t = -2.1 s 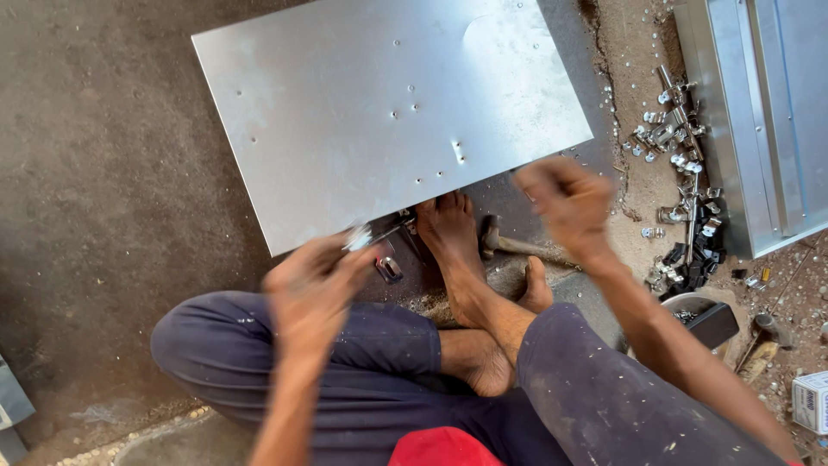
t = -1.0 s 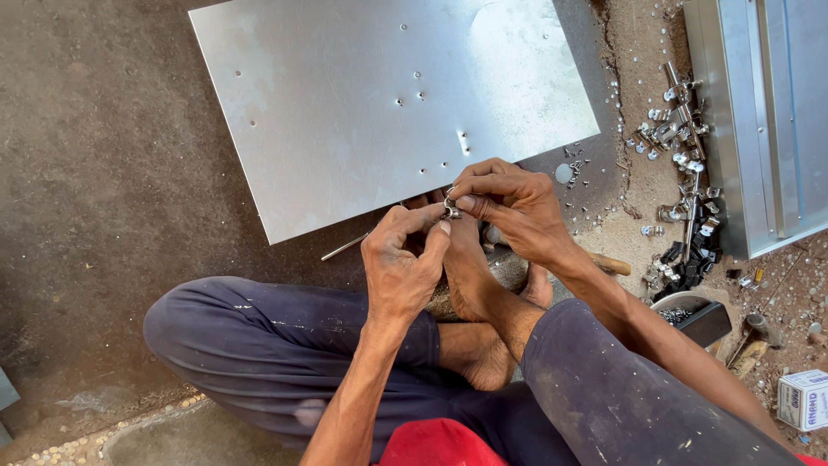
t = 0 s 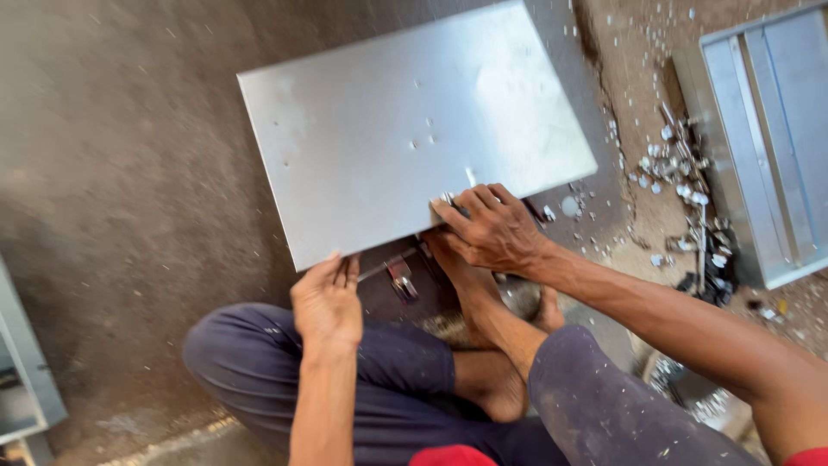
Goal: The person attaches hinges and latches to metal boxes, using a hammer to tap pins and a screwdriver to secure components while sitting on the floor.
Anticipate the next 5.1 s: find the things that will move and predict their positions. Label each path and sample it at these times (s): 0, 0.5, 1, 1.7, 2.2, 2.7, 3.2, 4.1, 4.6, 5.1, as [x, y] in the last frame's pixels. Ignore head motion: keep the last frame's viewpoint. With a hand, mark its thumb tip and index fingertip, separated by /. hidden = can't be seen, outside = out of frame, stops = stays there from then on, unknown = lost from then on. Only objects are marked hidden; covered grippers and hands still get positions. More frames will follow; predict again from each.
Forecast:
shallow sheet-metal box lid: [417, 136] [468, 73] [402, 109] [364, 67] [355, 132] [348, 135] [357, 141] [377, 129] [395, 113] [400, 109]
wooden-handled ball-peen hammer: [529, 256] [529, 256] [529, 256] [529, 256] [529, 256] [531, 262] [472, 227] [532, 85] [499, 198] [651, 154]
rectangular steel anvil block: hidden [413, 230] [418, 203] [423, 173] hidden hidden hidden [440, 185] stops
left hand: [341, 250]/[339, 241] [462, 197]/[482, 198] [413, 148]/[423, 161] [373, 106]/[378, 108] [411, 216]/[412, 214] [413, 215]/[373, 197] [416, 213]/[371, 195] [387, 201]/[393, 205] [421, 199]/[389, 181] [419, 200]/[376, 178]
right hand: [449, 232]/[440, 202] [491, 121]/[513, 121] [451, 194]/[450, 172] [409, 156]/[443, 116] [498, 192]/[501, 188] [576, 296]/[578, 287] [515, 247]/[529, 260] [503, 178]/[535, 163] [521, 242]/[525, 249] [454, 271]/[444, 248]

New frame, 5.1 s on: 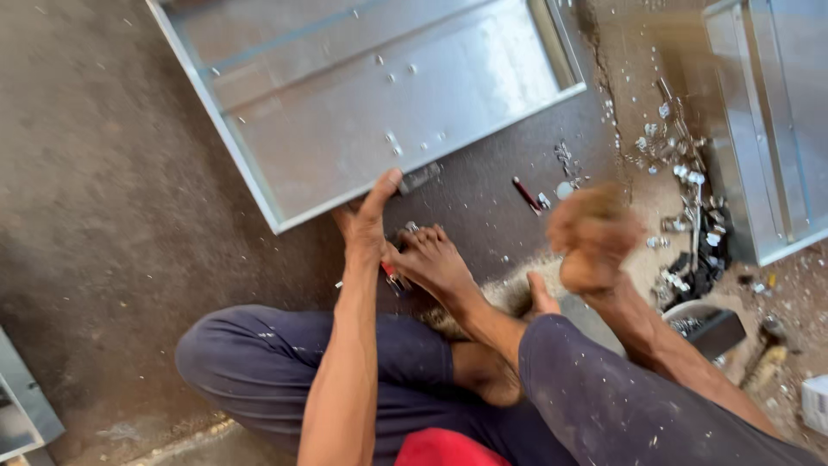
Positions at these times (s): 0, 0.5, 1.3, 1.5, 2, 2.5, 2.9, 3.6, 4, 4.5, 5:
shallow sheet-metal box lid: [369, 84] [367, 69] [412, 25] stops
wooden-handled ball-peen hammer: [634, 129] [469, 182] [558, 228] stops
small metal latch bracket: hidden hidden hidden hidden [519, 182] [513, 179] [488, 192] [496, 202] [489, 207] stops
left hand: [396, 182]/[352, 159] [392, 175]/[346, 153] [559, 202]/[562, 198] [541, 211]/[542, 204] [515, 190]/[516, 170] [513, 192]/[510, 171] [485, 200]/[481, 175] [492, 209]/[483, 186] [485, 214]/[480, 192] [479, 213]/[475, 191] [484, 217]/[481, 197]
right hand: [435, 255]/[425, 231] [432, 259]/[427, 247] [593, 181]/[598, 176] [601, 171]/[601, 170] [548, 187]/[551, 183] [542, 193]/[542, 186] [553, 174]/[551, 158] [586, 145]/[591, 145] [581, 148]/[587, 156] [591, 162]/[592, 152] [497, 213]/[496, 201]

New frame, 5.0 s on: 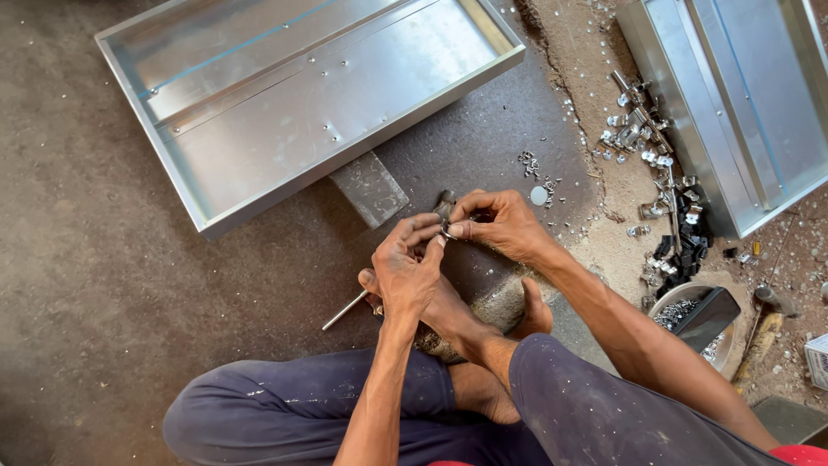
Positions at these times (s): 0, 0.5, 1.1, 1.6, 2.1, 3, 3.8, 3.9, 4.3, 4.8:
shallow sheet-metal box lid: [308, 88] [296, 82] [286, 98] [283, 101] [359, 142] [318, 164] [329, 148] [328, 163] [327, 147] [333, 150]
wooden-handled ball-peen hammer: [450, 207] [450, 207] [450, 207] [450, 207] [450, 207] [450, 207] [446, 216] [461, 219] [487, 223] [482, 243]
small metal latch bracket: [444, 229] [420, 222] [243, 61] [259, 101] hidden hidden hidden hidden hidden hidden
left hand: [441, 239]/[434, 218] [340, 183]/[335, 138] [229, 43]/outside [238, 79]/[208, 4] [395, 247]/[387, 234] [395, 251]/[389, 236] [388, 237]/[366, 220] [388, 239]/[366, 222] [381, 234]/[360, 214] [377, 232]/[371, 219]
right hand: [454, 232]/[451, 219] [438, 218]/[431, 208] [266, 66]/[264, 41] [279, 104]/[285, 72] [394, 171]/[398, 179] [451, 209]/[459, 197] [497, 259]/[494, 262] [495, 260]/[497, 269] [497, 262]/[506, 266] [524, 262]/[533, 257]

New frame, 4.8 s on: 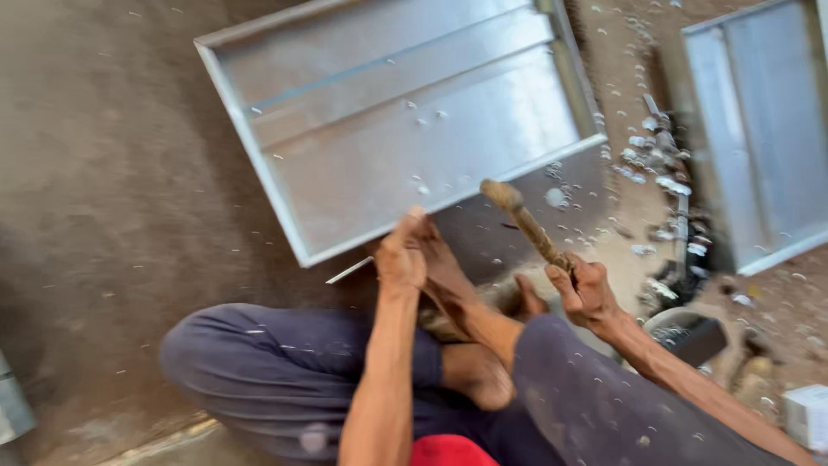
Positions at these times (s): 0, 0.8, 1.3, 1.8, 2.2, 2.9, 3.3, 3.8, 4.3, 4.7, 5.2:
shallow sheet-metal box lid: [401, 123] [430, 91] [427, 105] [425, 118] [407, 108] [413, 109] [412, 105] [422, 110] [497, 34] [469, 63] [471, 79]
wooden-handled ball-peen hammer: [528, 227] [621, 251] [621, 251] [529, 214] [547, 222] [508, 216] [566, 201] [549, 266] [609, 236] stops
metal bolt rod with hasp: [351, 271] [351, 271] [351, 271] [351, 271] [351, 271] [351, 271] [351, 271] [351, 271] [351, 271] [351, 271] [373, 287]
left hand: [415, 214]/[410, 201] [384, 140]/[390, 142] [408, 182]/[415, 181] [309, 163]/[286, 179] [346, 194]/[313, 189] [346, 193]/[316, 187] [344, 190]/[310, 188] [349, 196]/[292, 191] [310, 121]/[337, 83] [261, 116]/[312, 155] [423, 261]/[423, 248]
right hand: [546, 270]/[555, 267] [380, 184]/[391, 155] [440, 205]/[447, 165] [522, 208]/[529, 191] [581, 256]/[588, 264] [439, 237]/[442, 220] [424, 235]/[424, 221] [538, 298]/[542, 295] [533, 248]/[539, 237] [524, 284]/[498, 226] [519, 192]/[514, 197]

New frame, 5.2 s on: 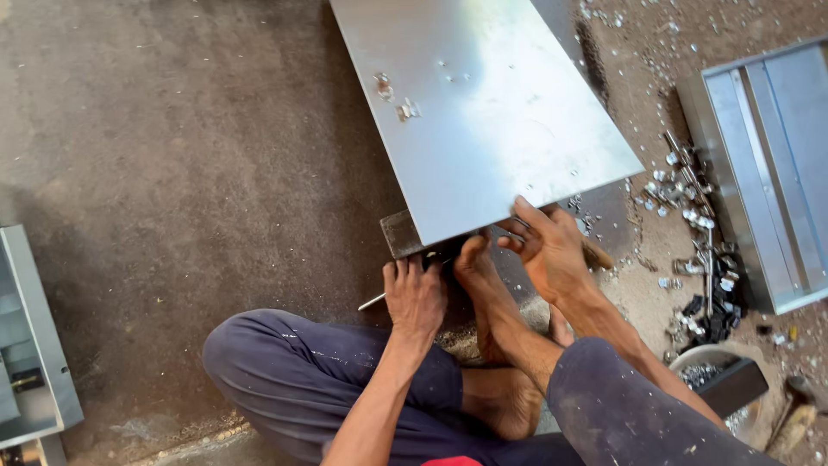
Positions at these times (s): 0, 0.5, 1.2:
shallow sheet-metal box lid: [479, 104] [448, 140] [448, 140]
metal bolt rod with hasp: [386, 295] [373, 251] [495, 155]
left hand: [433, 272]/[433, 260] [362, 250]/[356, 242] [550, 171]/[550, 159]
right hand: [523, 205]/[518, 210] [532, 267]/[523, 267] [603, 184]/[604, 173]

